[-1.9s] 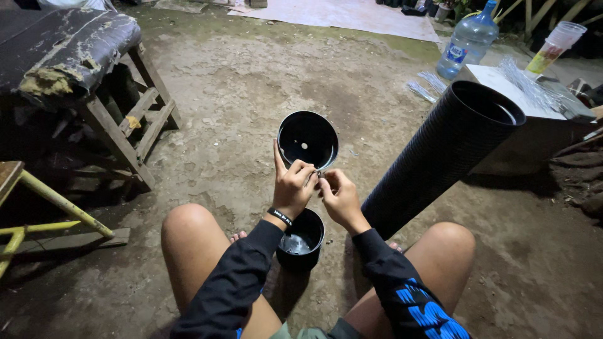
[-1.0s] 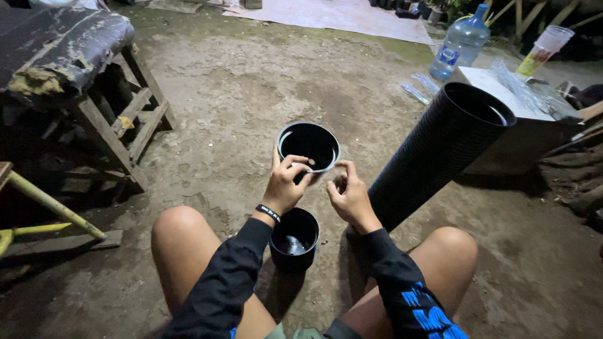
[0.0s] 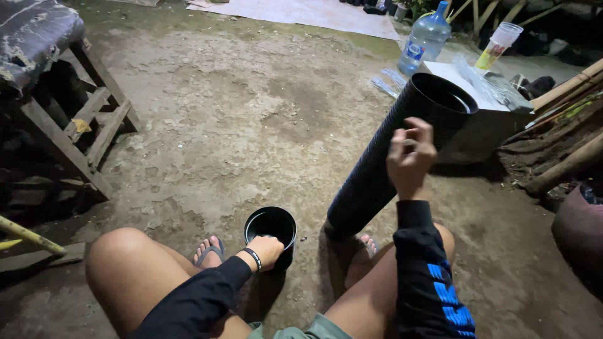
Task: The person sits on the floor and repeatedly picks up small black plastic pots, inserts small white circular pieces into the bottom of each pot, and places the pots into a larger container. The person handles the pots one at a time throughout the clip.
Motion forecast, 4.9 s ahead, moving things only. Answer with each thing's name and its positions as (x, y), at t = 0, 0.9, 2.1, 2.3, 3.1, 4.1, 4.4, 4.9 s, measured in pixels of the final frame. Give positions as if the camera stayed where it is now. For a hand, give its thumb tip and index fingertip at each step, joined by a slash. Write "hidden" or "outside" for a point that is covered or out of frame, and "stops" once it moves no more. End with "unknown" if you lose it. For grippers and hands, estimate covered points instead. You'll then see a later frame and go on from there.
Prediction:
black plastic pot: (270, 232) (271, 233) (273, 238) (274, 234) (293, 187) (290, 182) (289, 181) (281, 143)
small metal hand tool: hidden (299, 210) (298, 211) (298, 210) (317, 173) (304, 172) stops
left hand: (271, 256)/(271, 256) (276, 256)/(283, 252) (280, 261)/(281, 261) (284, 257)/(280, 256) (289, 173)/(289, 170) (292, 166)/(289, 163) (292, 166)/(289, 163) (297, 171)/(290, 175)
right hand: (403, 130)/(409, 120) (293, 214)/(293, 205) (293, 215)/(294, 205) (292, 214)/(293, 204) (305, 170)/(307, 164) (302, 175)/(300, 155) (301, 174)/(300, 155) (300, 174)/(302, 162)

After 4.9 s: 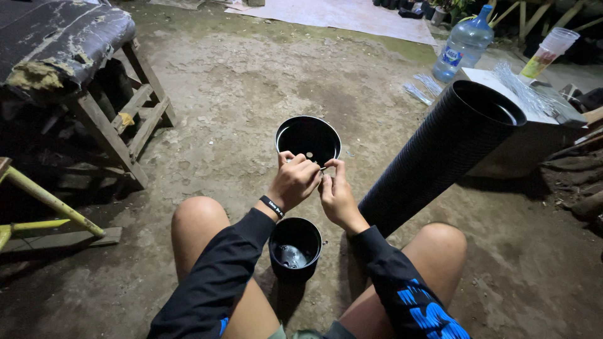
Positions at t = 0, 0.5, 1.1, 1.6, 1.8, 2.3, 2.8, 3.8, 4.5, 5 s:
black plastic pot: (308, 145) (311, 142) (307, 143) (302, 166) (309, 166) (318, 176) (320, 176) (304, 172) (300, 168) (300, 158)
small metal hand tool: (326, 172) (328, 173) (322, 179) (337, 175) (331, 184) (352, 183) (361, 181) (331, 186) (326, 186) (320, 180)
left hand: (321, 174)/(314, 177) (323, 175)/(320, 175) (316, 172)/(314, 172) (311, 172)/(310, 170) (316, 181)/(315, 179) (282, 170)/(292, 159) (286, 175)/(289, 170) (316, 187)/(312, 184) (313, 177)/(310, 174) (313, 181)/(310, 180)
right hand: (324, 177)/(326, 165) (325, 173)/(326, 166) (323, 174)/(319, 176) (329, 177)/(330, 165) (322, 185)/(322, 176) (343, 183)/(342, 179) (350, 178)/(346, 172) (323, 187)/(324, 177) (320, 189)/(323, 160) (320, 188)/(319, 171)

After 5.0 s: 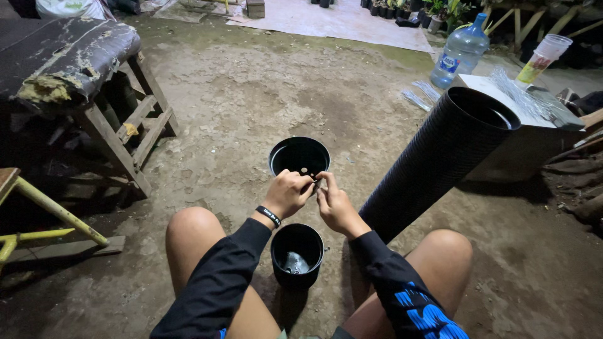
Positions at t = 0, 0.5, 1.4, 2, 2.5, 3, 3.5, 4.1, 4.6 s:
black plastic pot: (300, 163) (302, 156) (298, 156) (303, 179) (321, 171) (308, 162) (315, 162) stops
small metal hand tool: (319, 185) (321, 182) (318, 185) (328, 190) (353, 181) (332, 190) (335, 185) stops
left hand: (313, 186)/(310, 185) (315, 185)/(311, 186) (309, 180)/(305, 182) (312, 181)/(310, 179) (292, 187)/(299, 178) (317, 190)/(317, 187) stops
right hand: (319, 192)/(319, 176) (320, 185)/(322, 174) (317, 186)/(318, 187) (321, 191)/(319, 175) (343, 186)/(346, 180) (322, 190)/(322, 179) (325, 181)/(328, 180) stops

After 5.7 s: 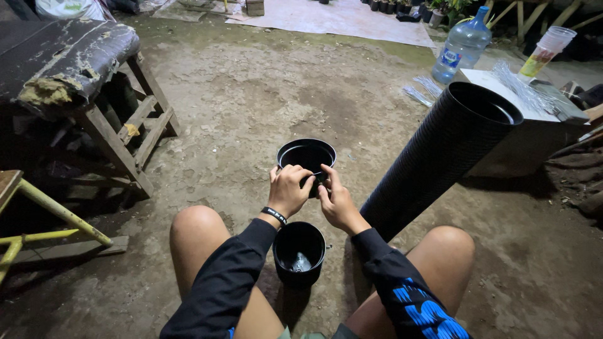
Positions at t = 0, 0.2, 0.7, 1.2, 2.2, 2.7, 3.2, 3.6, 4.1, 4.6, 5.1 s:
black plastic pot: (306, 165) (306, 164) (306, 158) (315, 146) (319, 146) (320, 147) (307, 147) (288, 145) (345, 131) (479, 107) (481, 105)
left hand: (313, 178)/(310, 178) (313, 178)/(310, 178) (314, 179)/(312, 177) (318, 181)/(318, 178) (321, 181)/(320, 178) (322, 181)/(321, 177) (312, 176)/(312, 174) (295, 169)/(294, 173) (306, 194)/(301, 171) (293, 281)/(292, 277) (285, 284)/(294, 279)
right hand: (321, 187)/(323, 165) (320, 188)/(322, 165) (321, 188)/(322, 169) (322, 185)/(328, 172) (325, 181)/(330, 173) (327, 179)/(331, 173) (318, 181)/(330, 170) (318, 194)/(328, 176) (367, 166)/(370, 156) (485, 123)/(503, 111) (321, 227)/(324, 221)

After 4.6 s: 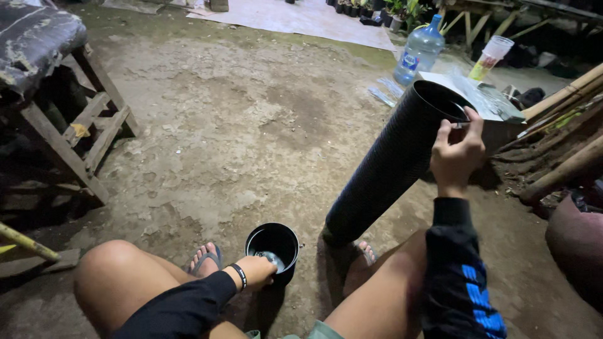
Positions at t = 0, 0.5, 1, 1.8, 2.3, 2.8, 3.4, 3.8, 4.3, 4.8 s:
black plastic pot: (272, 250) (269, 253) (266, 253) (285, 169) (283, 150) (285, 152) (286, 152) (286, 148) (289, 172) (274, 168)
small metal hand tool: hidden hidden hidden hidden (328, 168) (329, 167) (324, 174) (324, 176) (319, 179) (305, 179)
left hand: (270, 280)/(268, 276) (261, 284)/(270, 278) (265, 283)/(271, 281) (273, 192)/(254, 150) (266, 175)/(248, 140) (269, 176)/(250, 143) (276, 177)/(249, 142) (278, 180)/(250, 141) (285, 185)/(284, 179) (278, 167)/(276, 165)
right hand: (449, 120)/(464, 109) (296, 224)/(299, 218) (284, 242)/(287, 232) (318, 160)/(315, 160) (333, 155)/(322, 143) (338, 153)/(324, 145) (323, 165)/(320, 143) (324, 162)/(321, 143) (317, 166)/(318, 158) (310, 166)/(309, 151)

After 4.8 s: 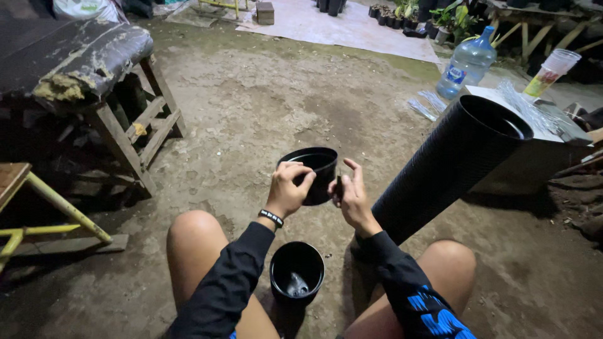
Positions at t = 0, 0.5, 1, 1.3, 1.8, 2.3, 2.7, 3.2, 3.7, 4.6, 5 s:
black plastic pot: (309, 174) (311, 183) (311, 184) (309, 182) (308, 181) (307, 179) (304, 154) (308, 151) (306, 149) (312, 175) (323, 181)
small metal hand tool: (338, 187) (328, 188) (324, 189) (324, 188) (323, 188) (323, 189) (320, 181) (322, 179) (324, 186) (331, 194) (358, 190)
left hand: (312, 174)/(310, 171) (313, 176)/(309, 173) (312, 177)/(308, 173) (313, 176)/(308, 173) (313, 177)/(308, 173) (312, 177)/(308, 173) (314, 181)/(312, 178) (318, 182)/(316, 182) (315, 182)/(314, 180) (318, 189)/(317, 186) (289, 183)/(296, 169)
right hand: (344, 175)/(344, 159) (321, 185)/(327, 163) (320, 186)/(325, 163) (319, 185)/(325, 163) (319, 186)/(325, 162) (319, 187)/(324, 162) (319, 188)/(320, 171) (321, 184)/(324, 173) (318, 187)/(326, 177) (323, 193)/(323, 185) (345, 193)/(348, 190)

